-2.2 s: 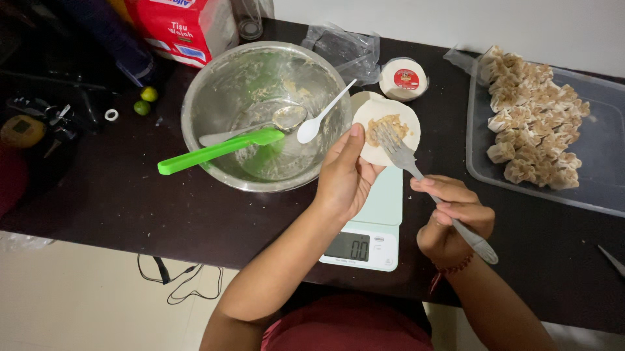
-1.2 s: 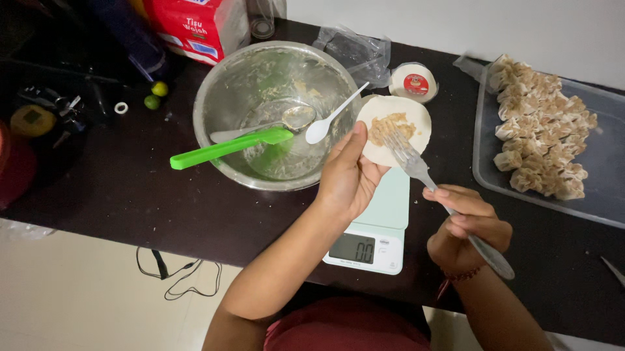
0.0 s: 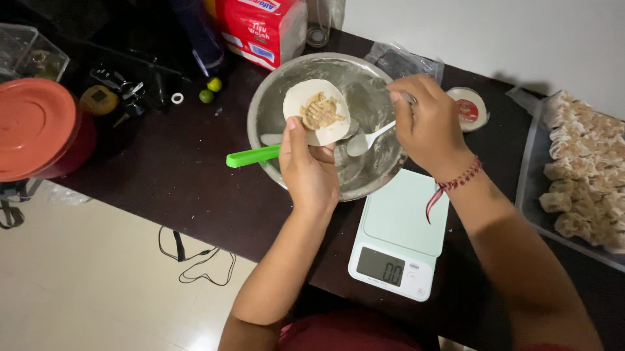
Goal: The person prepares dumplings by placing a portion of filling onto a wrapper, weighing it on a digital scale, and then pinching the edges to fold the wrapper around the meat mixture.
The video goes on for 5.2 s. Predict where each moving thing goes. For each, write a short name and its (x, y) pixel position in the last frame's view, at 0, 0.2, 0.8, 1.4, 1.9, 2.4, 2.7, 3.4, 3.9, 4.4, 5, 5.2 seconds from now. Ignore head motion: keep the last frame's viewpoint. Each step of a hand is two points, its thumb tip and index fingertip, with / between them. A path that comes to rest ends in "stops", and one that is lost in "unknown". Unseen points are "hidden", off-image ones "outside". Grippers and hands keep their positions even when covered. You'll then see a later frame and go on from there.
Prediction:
round dumpling wrapper with filling: (317, 112) (317, 113) (324, 117) (326, 116) (315, 109) (318, 100) (306, 102) (332, 104) (322, 102) (320, 109) (322, 110) (336, 116)
metal fork: (398, 98) (384, 92) (368, 86) (373, 83) (369, 164) (346, 189) (343, 186) (336, 178) (331, 172) stops
green silicone spatula: (269, 153) (269, 153) (269, 153) (269, 153) (269, 153) (269, 153) (258, 152) (400, 77) (377, 100) (372, 116) (358, 85) (361, 87)
left hand: (291, 121)/(304, 103) (290, 122)/(307, 109) (298, 120)/(315, 110) (301, 119)/(318, 109) (287, 118)/(301, 107) (287, 107)/(306, 103) (274, 107)/(294, 94) (302, 101)/(326, 96) (296, 98)/(313, 92) (288, 106)/(303, 98) (294, 99)/(308, 94) (310, 105)/(325, 98)
right hand: (401, 93)/(391, 91) (381, 88)/(378, 90) (369, 83)/(361, 83) (373, 79)/(366, 84) (365, 165)/(352, 168) (351, 171)/(345, 183) (308, 153)/(305, 152) (385, 87)/(394, 82) (405, 92)/(398, 94) (390, 136)/(388, 123) (393, 89)/(379, 86) (397, 96)/(385, 92)

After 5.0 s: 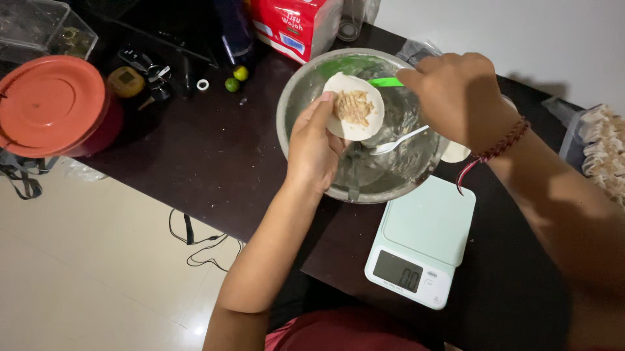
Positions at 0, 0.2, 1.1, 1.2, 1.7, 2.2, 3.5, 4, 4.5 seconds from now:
round dumpling wrapper with filling: (353, 107) (372, 116) (489, 223) (492, 243) (471, 252) (502, 287) (453, 260) stops
metal fork: (353, 174) (353, 174) (353, 174) (353, 174) (353, 174) (353, 174) (364, 156) (364, 160) (381, 145)
green silicone spatula: (388, 82) (393, 86) (518, 143) (524, 158) (496, 187) (511, 158) (379, 98) (376, 115) (413, 74)
white plastic spoon: (399, 140) (399, 140) (399, 140) (399, 140) (399, 140) (399, 140) (370, 168) (373, 182) hidden
left hand: (326, 94)/(340, 90) (344, 101)/(359, 95) (434, 181)/(447, 174) (445, 202)/(461, 200) (427, 219)/(425, 210) (459, 229)/(450, 219) (355, 173)/(360, 170) (370, 201)/(381, 191) (395, 153)/(390, 137)
right hand: (429, 90)/(413, 86) (432, 97)/(420, 92) (483, 185)/(478, 184) (490, 208)/(485, 206) (470, 230)/(469, 227) (482, 191)/(486, 208) (375, 181)/(390, 172) (378, 195)/(380, 180) (386, 150)/(392, 130)

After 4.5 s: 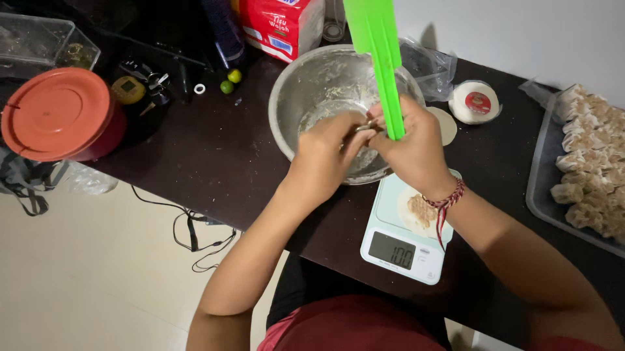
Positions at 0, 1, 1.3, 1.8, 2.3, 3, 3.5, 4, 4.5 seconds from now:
metal fork: (363, 127) (358, 114) (332, 119) (314, 122) (314, 138) (320, 145) (320, 145) (322, 147) (331, 144)
green silicone spatula: (382, 57) (388, 56) (400, 68) (382, 123) (372, 133) (369, 130) (373, 138) (370, 140) (385, 115)
white plastic spoon: hidden hidden (328, 102) (313, 103) (316, 109) (323, 114) (323, 116) (325, 116) (336, 122)
metal spoon: hidden hidden (336, 110) (321, 114) (327, 119) (330, 120) (329, 120) (332, 121) (336, 126)
left hand: (375, 133)/(370, 119) (355, 131)/(357, 121) (339, 124)/(341, 128) (327, 118)/(333, 123) (327, 121)/(337, 128) (334, 127)/(341, 130) (331, 129)/(340, 131) (335, 131)/(342, 131) (343, 133)/(347, 136)
right hand: (369, 132)/(373, 114) (350, 120)/(364, 116) (378, 125)/(385, 101) (419, 150)/(405, 130) (405, 168)/(391, 145) (400, 166)/(388, 144) (418, 180)/(400, 149) (408, 183)/(393, 150) (419, 153)/(407, 129)

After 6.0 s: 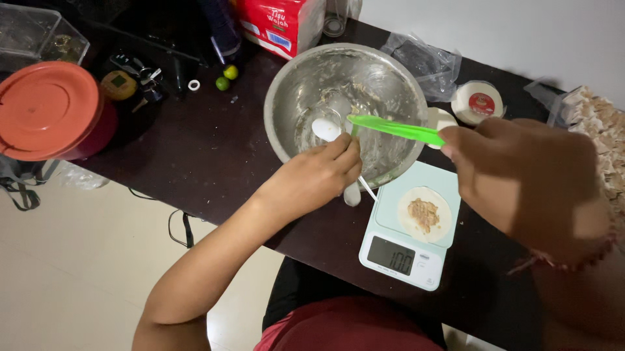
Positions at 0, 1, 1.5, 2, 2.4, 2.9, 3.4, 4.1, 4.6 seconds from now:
metal fork: (353, 156) (356, 150) (356, 150) (354, 146) (339, 141) (340, 144) (352, 149) (321, 125) (299, 109)
green silicone spatula: (410, 132) (400, 112) (391, 114) (392, 111) (381, 119) (390, 111) (376, 112) (390, 100) (413, 95)
white plastic spoon: (344, 156) (349, 164) (350, 167) (347, 164) (335, 158) (336, 165) (346, 170) (313, 158) (298, 116)
metal spoon: (342, 152) (343, 159) (343, 161) (341, 160) (329, 154) (328, 160) (336, 167) (309, 156) (289, 125)
left hand: (336, 160)/(352, 158) (343, 175)/(355, 169) (339, 169)/(356, 168) (337, 169)/(354, 165) (330, 160)/(342, 158) (323, 165)/(343, 165) (338, 181)/(350, 176) (302, 154)/(324, 147) (300, 116)/(311, 116)
right hand: (460, 134)/(454, 143) (452, 108)/(449, 130) (436, 113)/(437, 136) (431, 116)/(428, 130) (436, 125)/(418, 126) (434, 109)/(449, 140) (415, 108)/(406, 108) (426, 108)/(429, 121) (453, 113)/(454, 135)

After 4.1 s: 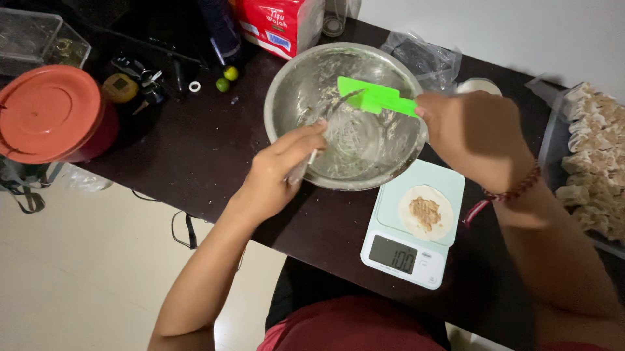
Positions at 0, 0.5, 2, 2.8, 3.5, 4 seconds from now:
metal fork: (320, 125) (298, 109) (430, 86) (422, 77) (416, 70) (410, 63)
green silicone spatula: (389, 99) (412, 94) (453, 18) (441, 45) (423, 63) (386, 90)
white plastic spoon: (312, 158) (297, 116) (427, 78) (419, 73) (422, 69) (425, 64)
metal spoon: (309, 156) (288, 126) (436, 82) (425, 86) hidden hidden
left hand: (301, 154)/(323, 147) (299, 116)/(310, 117) (445, 74)/(436, 72) (448, 67)/(457, 83) (397, 82)/(398, 68) (283, 117)/(279, 89)
right hand: (426, 107)/(429, 119) (452, 112)/(454, 133) (456, 62)/(454, 64) (456, 81)/(456, 82) (455, 95)/(445, 63) (417, 108)/(413, 111)

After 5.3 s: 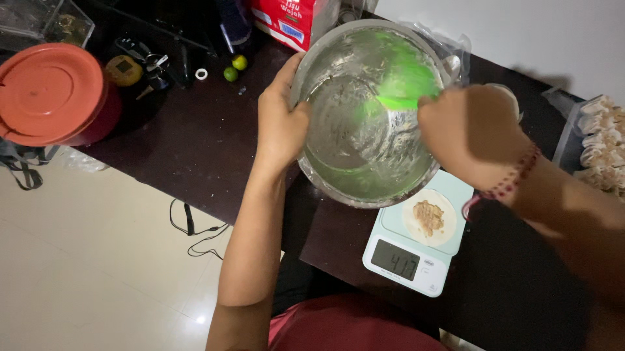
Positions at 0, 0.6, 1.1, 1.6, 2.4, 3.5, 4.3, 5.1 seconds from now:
green silicone spatula: (412, 101) (421, 101) (409, 56) (413, 92) (411, 124) (422, 53) (387, 142) (420, 85)
stainless steel mixing bowl: (371, 114) (374, 118) (361, 96) (373, 98) (374, 97) (367, 97) (380, 103) (373, 99)
left hand: (301, 107)/(307, 54) (301, 111)/(315, 53) (296, 92)/(303, 32) (308, 107)/(319, 39) (305, 101)/(312, 46) (299, 137)/(280, 99) (307, 137)/(293, 99) (302, 140)/(287, 102)
right hand: (441, 128)/(449, 117) (430, 99)/(473, 130) (448, 67)/(415, 44) (461, 119)/(426, 90) (464, 135)/(428, 125) (460, 78)/(435, 45) (417, 163)/(424, 163) (463, 117)/(444, 90)

